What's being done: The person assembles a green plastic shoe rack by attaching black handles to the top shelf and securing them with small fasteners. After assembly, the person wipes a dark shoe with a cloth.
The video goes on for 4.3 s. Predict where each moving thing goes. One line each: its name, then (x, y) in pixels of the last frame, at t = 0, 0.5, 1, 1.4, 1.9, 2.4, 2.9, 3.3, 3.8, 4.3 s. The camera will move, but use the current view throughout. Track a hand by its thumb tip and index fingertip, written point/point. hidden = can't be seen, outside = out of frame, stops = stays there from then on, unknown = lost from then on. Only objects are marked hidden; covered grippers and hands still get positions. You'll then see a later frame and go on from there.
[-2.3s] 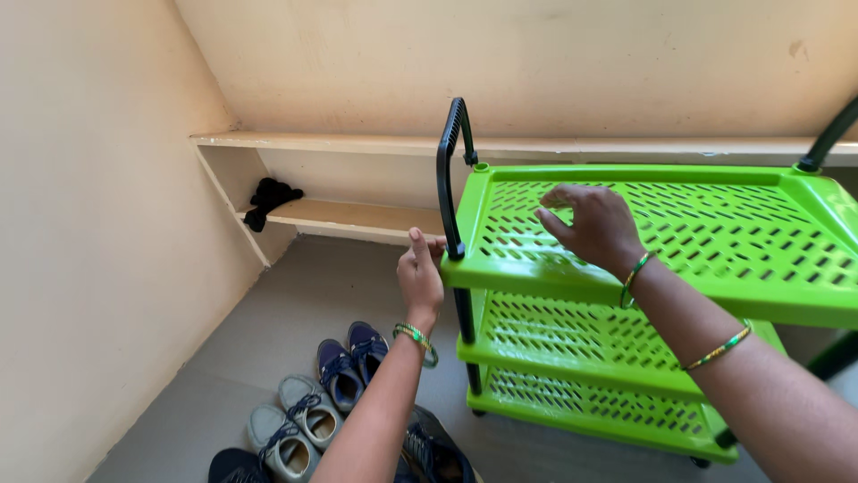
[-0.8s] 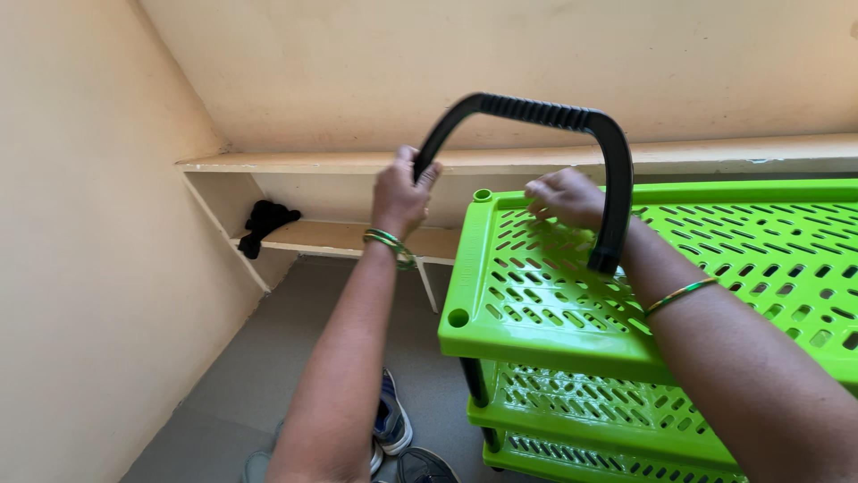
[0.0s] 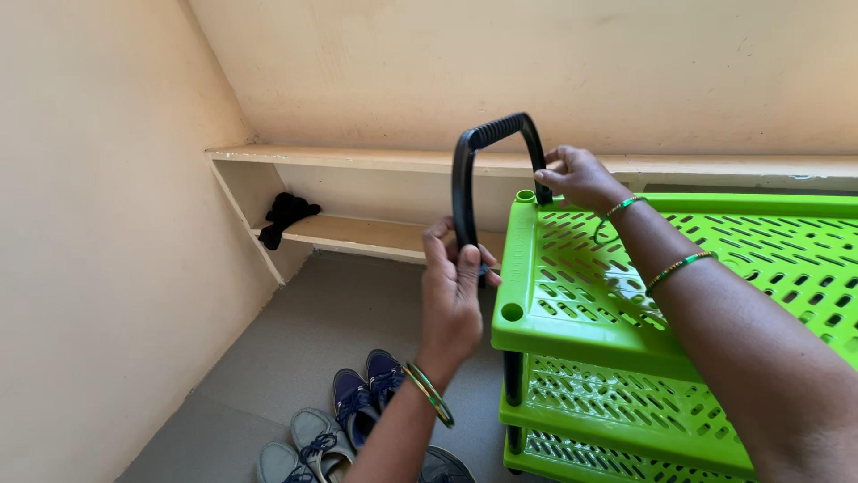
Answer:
black U-shaped handle: (493, 131) (528, 153) (502, 152) (510, 149) (510, 164) (504, 169) (513, 170) (518, 169) (513, 167) (520, 168)
left hand: (471, 243)/(466, 220) (514, 281)/(495, 246) (512, 266)/(497, 238) (519, 267)/(499, 240) (508, 281)/(500, 274) (514, 285)/(494, 288) (511, 284)/(487, 296) (515, 286)/(484, 299) (511, 282)/(486, 300) (516, 278)/(485, 288)
right hand: (538, 174)/(543, 167) (518, 174)/(531, 163) (520, 178)/(527, 165) (511, 181)/(522, 166) (520, 195)/(526, 180) (517, 261)/(525, 238) (524, 285)/(521, 263) (526, 283)/(524, 263) (511, 301)/(508, 280) (515, 300)/(508, 276)

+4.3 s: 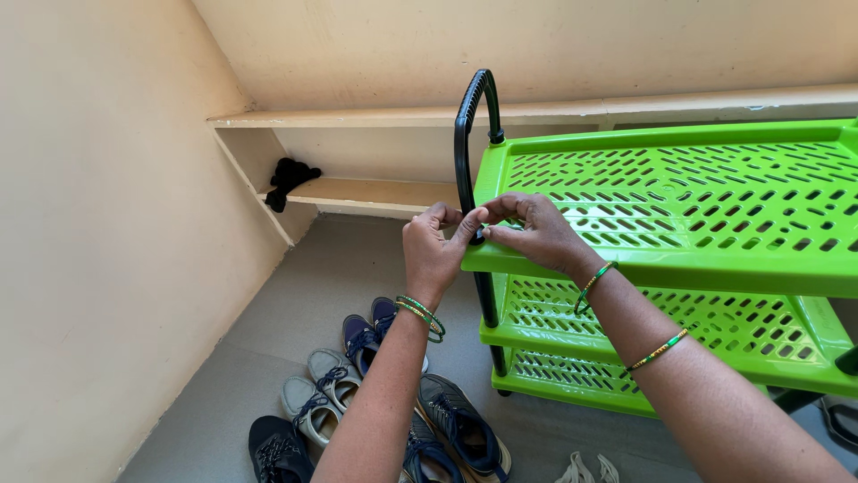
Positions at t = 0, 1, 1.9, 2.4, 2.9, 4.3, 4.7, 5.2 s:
black U-shaped handle: (469, 107) (484, 97) (486, 102) (478, 105) (483, 100) (487, 173) stops
left hand: (484, 211)/(461, 224) (474, 91)/(475, 91) (481, 92)/(475, 89) (468, 90)/(466, 91) (507, 90)/(466, 75) (602, 314)/(578, 282) (611, 380)/(592, 368) (587, 388)/(573, 384)
right hand: (487, 233)/(482, 215) (469, 240)/(472, 216) (471, 240)/(472, 223) (470, 241)/(473, 220) (474, 240)/(477, 220) (617, 305)/(611, 295) (603, 358)/(600, 353) (593, 394)/(595, 391)

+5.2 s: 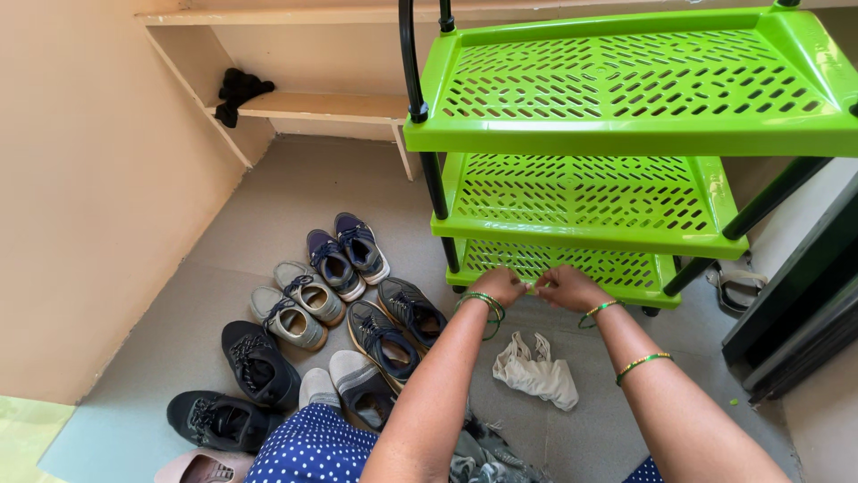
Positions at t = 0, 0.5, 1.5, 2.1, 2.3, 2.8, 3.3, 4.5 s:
black U-shaped handle: (406, 16) (406, 16) outside (374, 46) (379, 45) outside (395, 61) (395, 61)
left hand: (531, 287)/(520, 286) (392, 139)/(390, 136) (431, 161)/(411, 114) (435, 158)/(413, 112) (436, 158)/(413, 110) (441, 164)/(419, 112) (453, 170)/(420, 128) (521, 277)/(516, 274)
right hand: (536, 293)/(539, 292) (477, 192)/(487, 199) (408, 108)/(422, 105) (404, 110)/(415, 106) (406, 107)/(426, 108) (421, 115)/(434, 106) (468, 138)/(474, 133) (532, 278)/(539, 281)

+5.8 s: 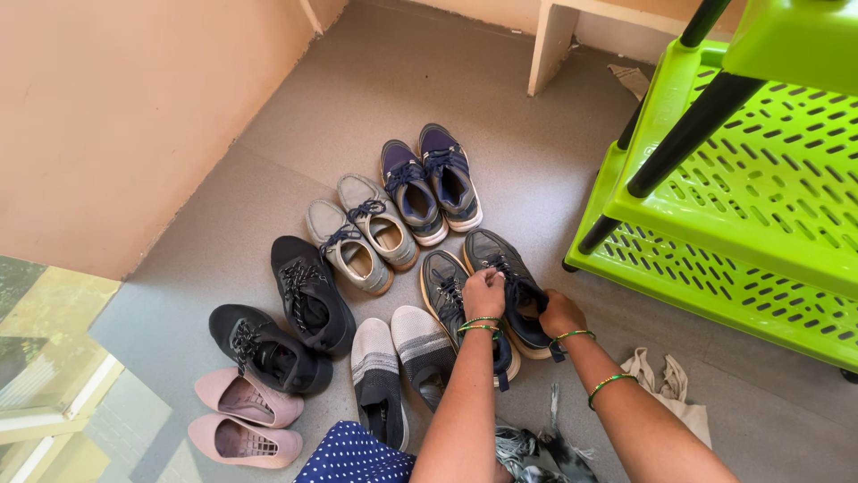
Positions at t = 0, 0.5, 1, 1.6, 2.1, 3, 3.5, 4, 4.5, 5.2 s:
dark sports shoe with tan sole: (512, 288) (508, 278) (501, 283) (620, 374) outside hidden hidden hidden hidden hidden
off-white cloth: (670, 402) (670, 402) (670, 402) (635, 413) outside hidden hidden hidden hidden hidden
left hand: (499, 272)/(492, 271) (538, 292)/(455, 258) (490, 279)/(460, 234) (551, 381)/(556, 279) (812, 472)/outside unknown
right hand: (546, 311)/(543, 295) (546, 304)/(542, 284) (611, 370)/(616, 359) (628, 425)/(640, 419) outside unknown

